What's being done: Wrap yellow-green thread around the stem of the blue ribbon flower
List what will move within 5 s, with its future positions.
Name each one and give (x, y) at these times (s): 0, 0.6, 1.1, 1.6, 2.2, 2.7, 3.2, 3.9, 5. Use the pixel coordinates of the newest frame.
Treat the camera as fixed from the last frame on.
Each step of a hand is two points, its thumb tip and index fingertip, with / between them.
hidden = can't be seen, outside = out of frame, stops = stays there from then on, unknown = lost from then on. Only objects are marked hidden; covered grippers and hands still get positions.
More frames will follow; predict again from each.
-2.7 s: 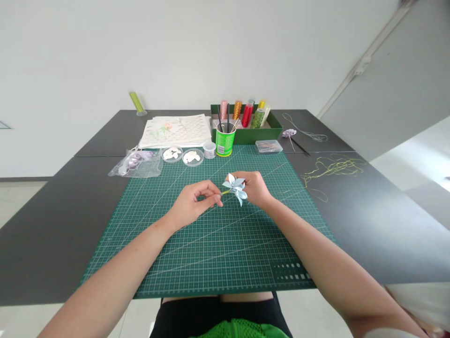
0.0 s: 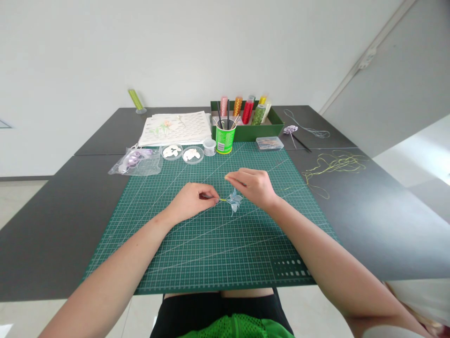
blue ribbon flower: (234, 201) (235, 195) (219, 168) (212, 164) (222, 181) (232, 197) (236, 203) (242, 203) (193, 154)
left hand: (217, 201)/(218, 204) (220, 199)/(220, 200) (209, 178)/(208, 180) (203, 174)/(202, 175) (211, 187)/(210, 191) (217, 199)/(216, 203) (219, 205)/(219, 209) (226, 206)/(224, 209) (192, 167)/(186, 173)
right hand: (228, 178)/(226, 180) (228, 179)/(227, 183) (222, 186)/(225, 194) (218, 193)/(216, 198) (227, 184)/(221, 186) (230, 178)/(226, 181) (230, 177)/(227, 179) (227, 178)/(226, 182) (234, 179)/(238, 186)

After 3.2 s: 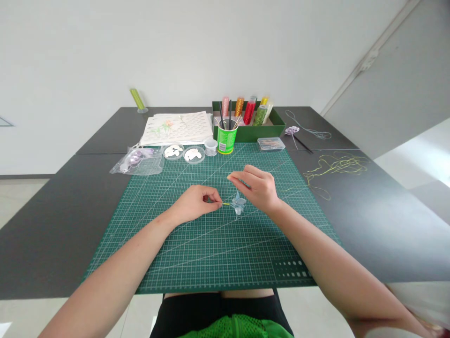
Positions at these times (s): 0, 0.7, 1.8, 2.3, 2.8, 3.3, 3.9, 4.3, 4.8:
blue ribbon flower: (238, 204) (243, 203) (196, 154) (170, 141) (194, 152) (215, 165) (224, 166) (233, 162) (231, 162)
yellow-green thread: (334, 167) (334, 167) (335, 166) (343, 166) (350, 169) (338, 167) stops
left hand: (221, 205)/(221, 209) (228, 206)/(226, 209) (194, 167)/(188, 173) (174, 156)/(172, 158) (190, 163)/(186, 169) (208, 175)/(206, 186) (216, 180)/(217, 180) (218, 179)/(225, 185) (215, 178)/(227, 184)
right hand: (232, 177)/(229, 179) (229, 178)/(228, 182) (236, 179)/(239, 187) (295, 156)/(296, 165) (316, 148)/(310, 142) (212, 184)/(205, 177) (216, 176)/(217, 178) (224, 171)/(224, 174) (222, 173)/(222, 175)

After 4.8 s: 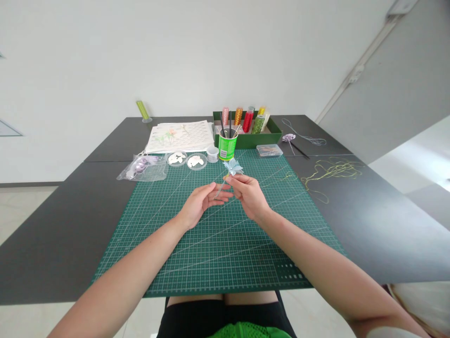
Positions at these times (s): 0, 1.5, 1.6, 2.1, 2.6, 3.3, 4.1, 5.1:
blue ribbon flower: (233, 168) (226, 172) (226, 173) (219, 167) (216, 168) (238, 202) (233, 185) (221, 174)
left hand: (218, 182)/(229, 188) (224, 188)/(224, 188) (222, 187)/(224, 188) (217, 182)/(218, 185) (208, 179)/(210, 185) (221, 202)/(226, 208) (220, 190)/(222, 197) (209, 182)/(211, 187)
right hand: (225, 178)/(225, 180) (218, 183)/(221, 186) (218, 183)/(220, 187) (221, 181)/(219, 185) (224, 188)/(220, 192) (233, 180)/(229, 185) (231, 181)/(233, 190) (226, 188)/(223, 192)

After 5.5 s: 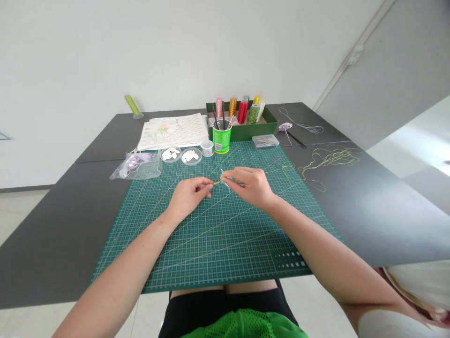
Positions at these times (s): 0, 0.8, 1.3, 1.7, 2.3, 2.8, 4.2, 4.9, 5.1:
blue ribbon flower: (224, 179) (236, 197) (238, 193) (210, 159) (212, 164) (228, 191) (210, 164) (194, 159) (190, 157)
left hand: (213, 186)/(215, 187) (220, 197)/(222, 201) (222, 196)/(223, 200) (203, 173)/(203, 175) (202, 174)/(203, 177) (215, 192)/(215, 196) (206, 177)/(203, 177) (194, 171)/(194, 173) (192, 169)/(192, 172)
right hand: (224, 178)/(221, 182) (226, 174)/(225, 176) (225, 176)/(225, 180) (221, 181)/(223, 188) (221, 181)/(220, 186) (224, 178)/(223, 182) (224, 179)/(225, 185) (230, 176)/(230, 183) (254, 164)/(252, 169)

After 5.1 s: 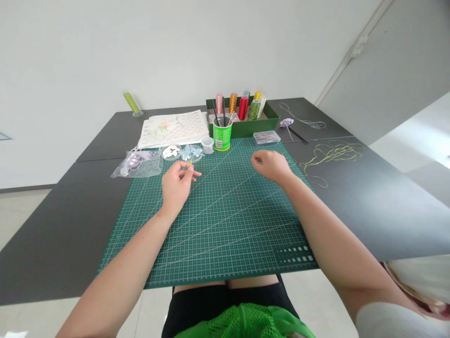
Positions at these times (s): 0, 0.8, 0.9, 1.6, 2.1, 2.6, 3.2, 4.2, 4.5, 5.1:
blue ribbon flower: (191, 154) (206, 158) (208, 159) (210, 162) (214, 161) (214, 163) (225, 180) (237, 190) (222, 167) (207, 157)
left hand: (193, 167)/(193, 169) (204, 173)/(203, 174) (206, 174)/(206, 175) (209, 176)/(208, 177) (207, 175)/(209, 177) (205, 174)/(205, 178) (212, 184)/(214, 187) (222, 191)/(221, 195) (210, 176)/(208, 181) (199, 167)/(198, 172)
right hand: (254, 161)/(252, 165) (270, 151)/(261, 148) (252, 160)/(240, 157) (217, 177)/(214, 181) (222, 179)/(221, 185) (223, 180)/(221, 185) (229, 176)/(223, 180) (227, 171)/(226, 173) (224, 175)/(225, 180) (218, 185)/(216, 188)

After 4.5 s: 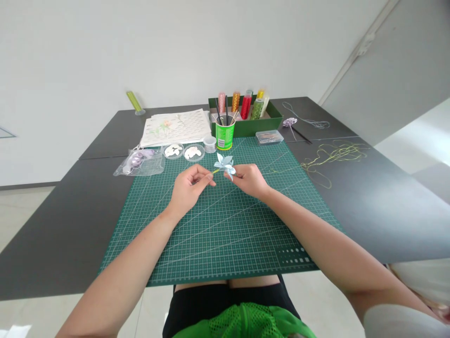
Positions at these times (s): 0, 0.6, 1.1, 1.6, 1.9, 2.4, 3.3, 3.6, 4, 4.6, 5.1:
blue ribbon flower: (224, 166) (210, 155) (214, 162) (233, 189) (239, 196) (242, 198) (217, 160) (216, 162) (229, 180) (239, 195) (242, 198)
left hand: (213, 174)/(211, 180) (201, 166)/(201, 171) (202, 170)/(202, 174) (218, 189)/(219, 193) (223, 195)/(222, 200) (226, 197)/(225, 201) (208, 171)/(206, 174) (207, 172)/(205, 176) (216, 183)/(216, 187) (224, 196)/(224, 201) (228, 198)/(226, 202)
right hand: (226, 174)/(228, 180) (220, 184)/(218, 187) (221, 184)/(221, 188) (230, 174)/(227, 176) (231, 170)/(228, 173) (230, 171)/(227, 174) (224, 185)/(224, 191) (225, 183)/(227, 190) (228, 176)/(226, 181) (230, 173)/(228, 177) (229, 173)/(228, 176)

